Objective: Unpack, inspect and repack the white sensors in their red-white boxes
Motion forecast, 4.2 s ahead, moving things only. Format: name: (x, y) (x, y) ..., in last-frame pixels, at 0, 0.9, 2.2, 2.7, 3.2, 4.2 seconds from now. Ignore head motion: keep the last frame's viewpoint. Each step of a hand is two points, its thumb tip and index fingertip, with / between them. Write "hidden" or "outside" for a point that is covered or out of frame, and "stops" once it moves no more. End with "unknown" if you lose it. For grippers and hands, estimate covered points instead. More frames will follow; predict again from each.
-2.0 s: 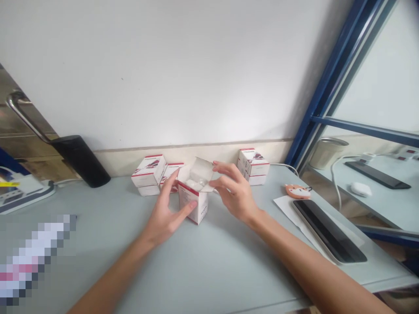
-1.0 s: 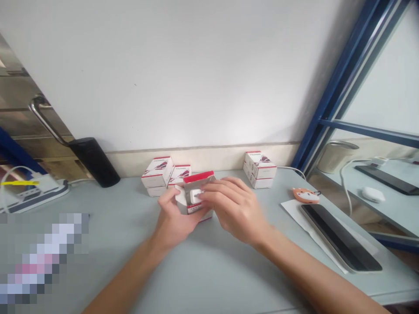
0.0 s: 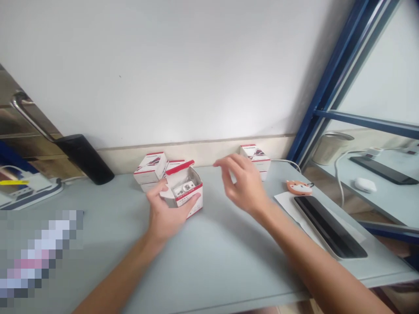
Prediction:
red-white box: (186, 192) (191, 194) (195, 203) (195, 202) (192, 188) (171, 167)
small white mounting bracket: (187, 187) (190, 198) (192, 192) hidden hidden hidden
left hand: (193, 196)/(167, 189) (196, 198)/(189, 193) (191, 197)/(197, 182) (189, 194)/(190, 183) (167, 180)/(169, 177) (145, 176)/(145, 169)
right hand: (225, 174)/(212, 170) (202, 187)/(201, 187) (200, 192)/(200, 183) (202, 189)/(201, 190) (194, 210)/(198, 177) (181, 179)/(176, 163)

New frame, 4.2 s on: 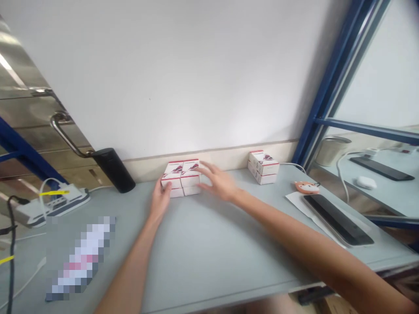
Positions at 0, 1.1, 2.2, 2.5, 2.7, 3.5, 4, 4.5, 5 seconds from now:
red-white box: (263, 162) (227, 186) (237, 200) (227, 195) (228, 195) (230, 199) (230, 192) (216, 185) (216, 185)
white motion sensor: hidden hidden hidden hidden (229, 195) (232, 194) (265, 162) (234, 183) (233, 194)
clear plastic bag: hidden hidden hidden hidden hidden (232, 194) (266, 160) (235, 182) (236, 181)
left hand: (172, 181)/(169, 175) (233, 199)/(221, 175) (231, 206)/(237, 196) (228, 203)/(232, 191) (227, 203)/(228, 190) (234, 205)/(230, 202) (231, 198)/(221, 179) (227, 186)/(224, 177) (229, 188)/(236, 185)
right hand: (203, 182)/(198, 169) (232, 191)/(230, 173) (239, 179)/(235, 177) (238, 191)/(233, 188) (244, 188)/(239, 189) (236, 186)/(238, 188) (277, 151)/(274, 157) (249, 166)/(248, 171) (246, 167)/(246, 174)

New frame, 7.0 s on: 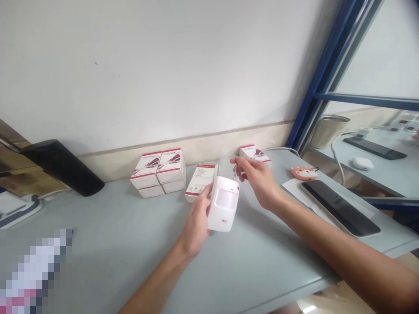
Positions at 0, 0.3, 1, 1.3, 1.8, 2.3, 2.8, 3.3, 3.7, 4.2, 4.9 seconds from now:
white motion sensor: (223, 204) (223, 211) (223, 213) (223, 213) (220, 211) (209, 200) (207, 197) (213, 203) (212, 203) (214, 205) (212, 201)
clear plastic bag: (226, 168) (226, 168) (226, 168) (226, 168) (226, 168) (226, 168) (245, 155) (239, 165) (238, 164) (238, 165) (223, 162)
left hand: (213, 197)/(222, 184) (215, 196)/(236, 198) (214, 205)/(233, 200) (215, 205)/(234, 200) (213, 199)/(230, 187) (200, 190)/(217, 180) (199, 186)/(214, 181) (204, 190)/(222, 187) (202, 188)/(221, 178) (206, 191)/(224, 181) (205, 187)/(215, 172)
right hand: (236, 160)/(232, 168) (267, 137)/(263, 137) (284, 126)/(284, 130) (286, 126)/(289, 134) (268, 137)/(275, 145) (230, 175)/(223, 173) (256, 142)/(253, 148) (256, 147)/(254, 150) (253, 148)/(247, 153) (250, 151)/(246, 154) (252, 151)/(252, 141)

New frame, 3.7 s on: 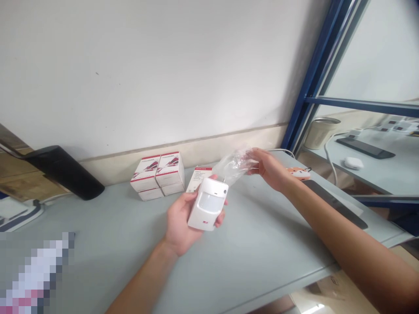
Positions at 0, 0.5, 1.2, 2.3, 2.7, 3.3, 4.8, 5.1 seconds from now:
white motion sensor: (208, 204) (211, 206) (209, 202) (207, 196) (210, 197) (205, 193) (213, 188) (212, 187)
clear plastic bag: (234, 167) (234, 168) (219, 165) (209, 160) (203, 162) (210, 170) (213, 186) (213, 186)
left hand: (199, 190)/(218, 180) (203, 193)/(220, 183) (202, 189)/(212, 174) (204, 185)/(201, 171) (206, 186)/(205, 172) (203, 183)/(201, 181) (224, 205)/(216, 183) (218, 195)/(211, 181)
right hand: (247, 151)/(242, 156) (245, 154)/(241, 157) (246, 154)/(246, 144) (223, 179)/(220, 177) (224, 178)/(223, 181) (217, 181)/(218, 186) (220, 208)/(213, 196) (217, 212)/(213, 201)

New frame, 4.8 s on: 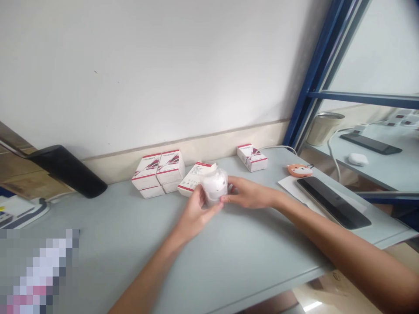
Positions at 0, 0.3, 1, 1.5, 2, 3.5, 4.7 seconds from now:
red-white box: (194, 177) (194, 177) (194, 177) (194, 177) (194, 177) (194, 177) (204, 182)
white motion sensor: (213, 186) (212, 185) (196, 183) (196, 182) (205, 176) (203, 182) (235, 158)
clear plastic bag: (213, 184) (213, 184) (198, 184) (197, 183) (205, 176) (202, 182) (235, 158)
left hand: (224, 203)/(217, 180) (218, 192)/(211, 179) (187, 173)/(195, 166) (189, 174)/(191, 164) (211, 190)/(183, 161) (197, 189)/(205, 185) (198, 201)/(198, 191)
right hand: (220, 206)/(214, 194) (217, 209)/(214, 198) (214, 185)/(217, 186) (218, 185)/(212, 171) (224, 176)/(227, 174) (220, 175)/(224, 178) (232, 174)/(238, 142)

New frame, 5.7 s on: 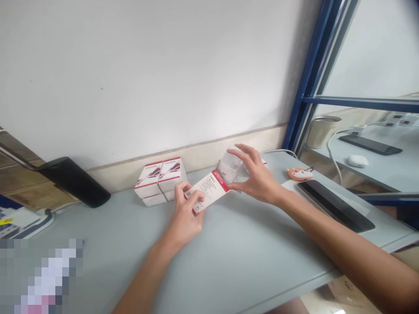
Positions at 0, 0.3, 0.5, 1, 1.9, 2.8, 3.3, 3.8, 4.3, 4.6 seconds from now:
red-white box: (209, 190) (210, 191) (212, 191) (208, 188) (219, 199) (211, 196) (178, 176) (149, 167) stops
red-white box: (252, 163) (252, 163) (252, 163) (252, 163) (252, 163) (252, 163) (252, 163) (252, 163) (246, 160) (239, 162)
white motion sensor: (230, 166) (229, 165) (229, 165) (215, 166) hidden hidden hidden hidden hidden hidden
clear plastic bag: (230, 165) (231, 163) (231, 163) (215, 166) hidden hidden hidden hidden hidden hidden
left hand: (201, 208)/(202, 204) (206, 208)/(204, 205) (208, 209)/(206, 206) (211, 208)/(203, 192) (220, 208)/(212, 194) (206, 195)/(197, 180) (144, 187)/(134, 182) (146, 186)/(148, 181) (149, 181)/(147, 178) (149, 181)/(143, 179)
right hand: (229, 185)/(227, 151) (227, 184)/(229, 145) (230, 182)/(227, 146) (224, 194)/(212, 166) (224, 179)/(220, 167) (216, 211)/(211, 174) (183, 197)/(181, 171) (144, 184)/(138, 169) (244, 162)/(248, 153) (238, 165)/(238, 155)

